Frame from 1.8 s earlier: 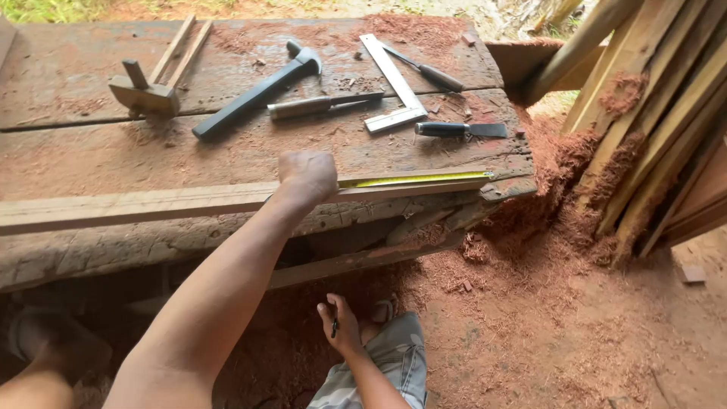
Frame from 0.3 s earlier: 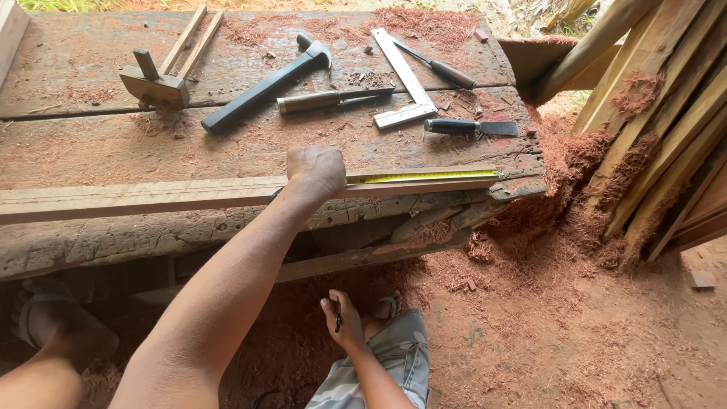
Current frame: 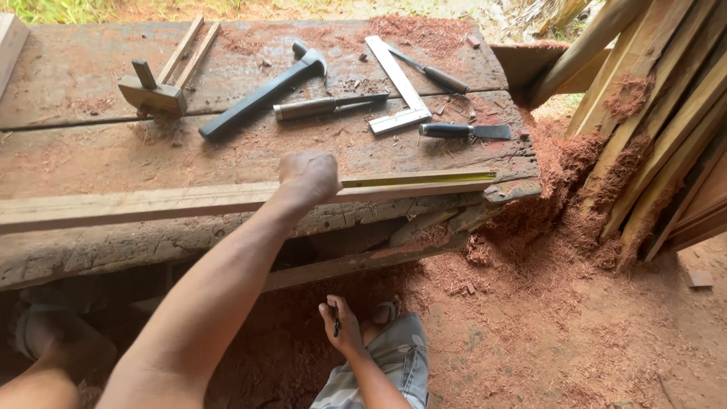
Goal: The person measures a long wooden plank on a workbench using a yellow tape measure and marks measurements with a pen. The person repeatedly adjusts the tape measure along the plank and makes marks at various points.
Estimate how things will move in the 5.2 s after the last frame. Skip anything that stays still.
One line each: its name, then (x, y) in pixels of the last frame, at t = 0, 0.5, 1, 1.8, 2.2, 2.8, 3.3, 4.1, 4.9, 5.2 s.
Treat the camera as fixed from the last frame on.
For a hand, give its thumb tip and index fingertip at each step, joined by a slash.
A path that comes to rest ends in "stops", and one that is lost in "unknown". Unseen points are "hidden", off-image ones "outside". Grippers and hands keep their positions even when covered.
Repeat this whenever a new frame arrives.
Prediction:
yellow tape measure: (398, 181) (363, 172) (361, 180) (359, 187) (359, 186) (361, 187) (362, 188) (379, 185) (376, 181) (361, 183)
silver pen with black end: (335, 323) (335, 315) (402, 272) (437, 201) (430, 204) (423, 211) (428, 211) (449, 206) (371, 217) (382, 211)
left hand: (330, 178)/(318, 188) (301, 182)/(284, 176) (301, 191)/(286, 180) (298, 194)/(281, 188) (300, 194)/(283, 189) (303, 191)/(286, 187) (306, 195)/(286, 192) (309, 193)/(303, 183) (311, 179)/(306, 187) (307, 178)/(308, 186)
right hand: (321, 304)/(329, 294) (324, 298)/(328, 287) (398, 253)/(405, 241) (432, 185)/(438, 177) (420, 190)/(431, 180) (416, 198)/(429, 187) (422, 197)/(443, 182) (441, 193)/(446, 183) (358, 203)/(360, 198) (371, 195)/(370, 182)

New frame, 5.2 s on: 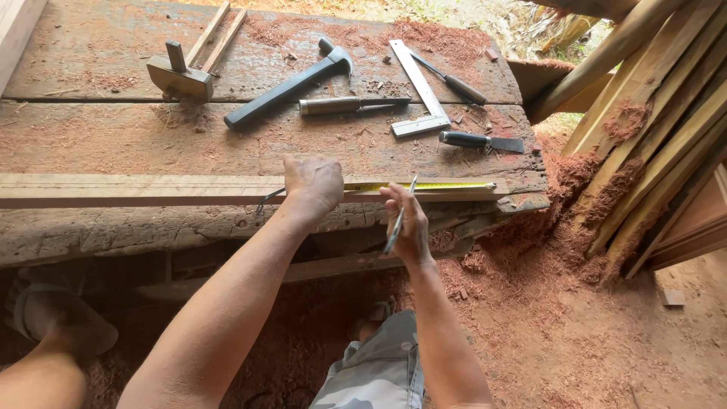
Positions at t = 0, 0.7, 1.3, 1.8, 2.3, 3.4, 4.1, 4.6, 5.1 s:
yellow tape measure: (381, 186) (377, 188) (371, 187) (365, 186) (365, 185) (365, 186) (250, 164) (217, 187) (227, 185)
silver pen with black end: (400, 216) (412, 208) (418, 189) (416, 183) (416, 181) (408, 187) (412, 189) (407, 186) (405, 186)
left hand: (328, 176)/(327, 184) (328, 175)/(323, 189) (326, 176)/(325, 189) (330, 177)/(325, 187) (330, 176)/(325, 187) (330, 177)/(326, 185) (167, 173)/(143, 174) (130, 196)/(111, 178) (144, 193)/(128, 174)
right hand: (391, 199)/(390, 186) (392, 186)/(390, 175) (391, 184)/(386, 180) (385, 183)/(380, 185) (381, 182)/(378, 184) (377, 185)/(377, 188) stops

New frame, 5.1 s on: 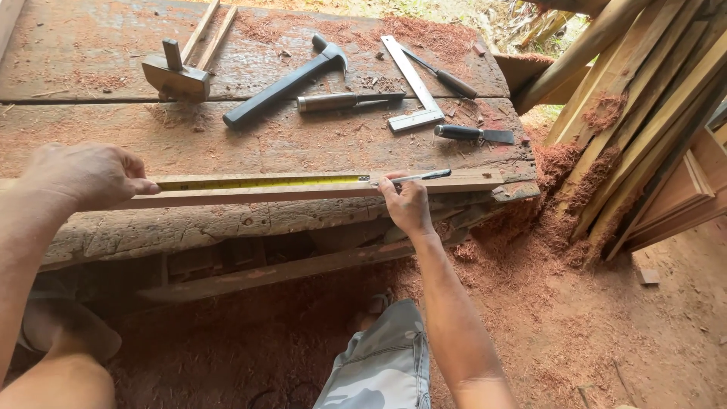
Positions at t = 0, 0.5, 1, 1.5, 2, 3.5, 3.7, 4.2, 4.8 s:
yellow tape measure: (236, 183) (238, 185) (233, 188) (243, 189) (265, 187) (263, 188) (266, 187) (245, 188) (222, 189)
silver pen with black end: (415, 177) (412, 177) (407, 182) (424, 175) (417, 191) (454, 193) (440, 195) (301, 179) (270, 181)
left hand: (155, 193)/(135, 174) (158, 195)/(139, 180) (151, 197)/(129, 194) (161, 201)/(141, 178) (176, 194)/(154, 178) (179, 194)/(167, 183) (180, 193)/(169, 181) (179, 191)/(172, 186) (171, 182)/(173, 182)
right hand: (384, 179)/(382, 182) (383, 180)/(382, 183) (382, 185)/(381, 187) (391, 181)/(387, 189) (378, 188)/(374, 189) (422, 179)/(419, 178) (406, 182)/(405, 180) (263, 185)/(263, 186) (231, 187)/(236, 188)

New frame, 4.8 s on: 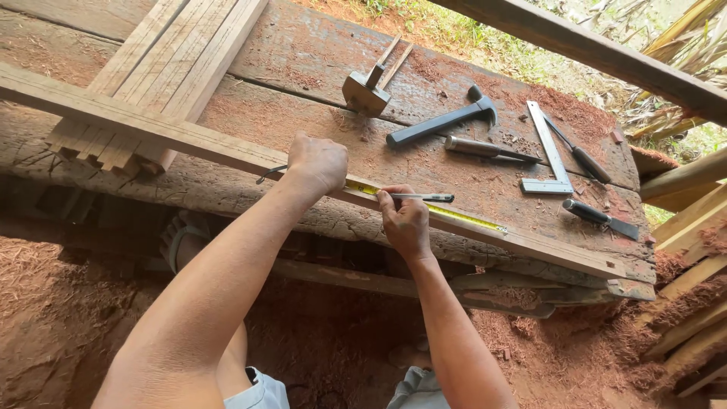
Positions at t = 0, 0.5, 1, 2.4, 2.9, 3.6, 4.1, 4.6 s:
yellow tape measure: (368, 190) (367, 189) (367, 189) (399, 133) (366, 178) (364, 198) (374, 199) (375, 199)
silver pen with black end: (416, 197) (411, 197) (410, 197) (382, 209) (495, 247) (473, 280) (445, 266) (443, 266)
long wooden plank: (267, 162) (267, 162) (267, 162) (311, 176) (382, 202) (428, 221) stops
left hand: (333, 172)/(332, 172) (335, 172)/(330, 175) (334, 170)/(330, 173) (320, 153)/(307, 159) (296, 171)/(278, 163) (308, 190)/(292, 175) (315, 187)/(298, 171) (319, 188)/(297, 176)
right hand: (382, 191)/(384, 193) (381, 192)/(381, 194) (379, 192)/(381, 194) (365, 204)/(384, 179) (474, 241)/(494, 220) (470, 251)/(481, 244) (447, 253)/(449, 241) (447, 254)/(446, 241)

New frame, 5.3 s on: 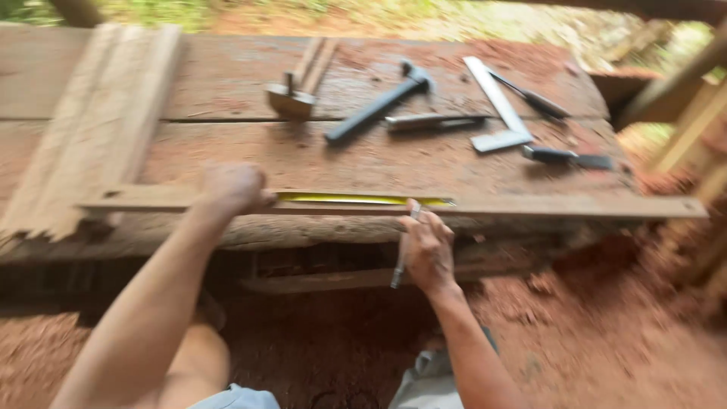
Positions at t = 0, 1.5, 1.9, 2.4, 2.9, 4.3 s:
yellow tape measure: (346, 199) (310, 198) (308, 197) (306, 196) (340, 198) (302, 217)
silver pen with black end: (404, 248) (357, 202) (352, 202) (351, 202) (394, 230) (453, 206)
long wooden plank: (381, 207) (381, 207) (381, 207) (381, 207) (381, 207) (436, 208)
left hand: (270, 199)/(257, 196) (265, 186)/(266, 197) (267, 187)/(266, 196) (266, 188)/(264, 198) (263, 189)/(264, 197) (232, 229)/(218, 223)
right hand: (406, 232)/(402, 220) (320, 201)/(326, 202) (318, 200)/(323, 199) (317, 200)/(322, 201) (364, 205)/(364, 203) (429, 198)/(431, 186)

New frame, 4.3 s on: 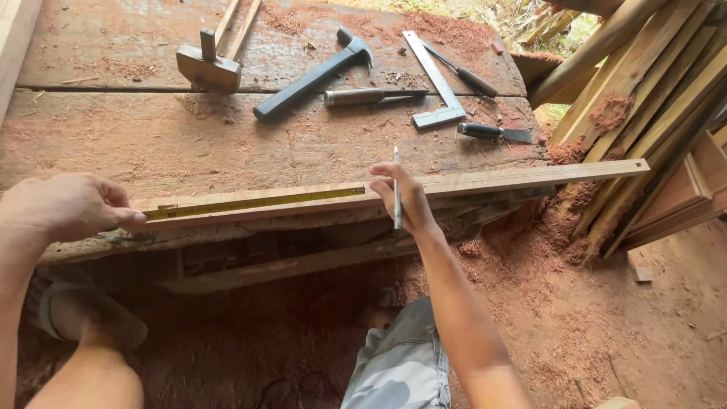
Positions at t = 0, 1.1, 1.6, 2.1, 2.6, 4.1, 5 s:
yellow tape measure: (233, 206) (250, 197) (250, 195) (255, 195) (253, 195) (242, 198) (198, 203)
silver pen with black end: (396, 191) (394, 187) (397, 186) (399, 189) (399, 188) (342, 182) (261, 200)
long wooden plank: (381, 193) (362, 212) stops
left hand: (142, 224)/(123, 217) (159, 212)/(138, 204) (166, 206)/(146, 205) (171, 205)/(151, 199) (170, 206)/(149, 201) (162, 208)/(148, 202) (138, 202)/(145, 201)
right hand: (373, 182)/(375, 171) (370, 187)/(370, 174) (374, 187)/(373, 172) (375, 188)/(374, 175) (374, 187)/(375, 173) (310, 163)/(306, 153) (224, 202)/(227, 203)

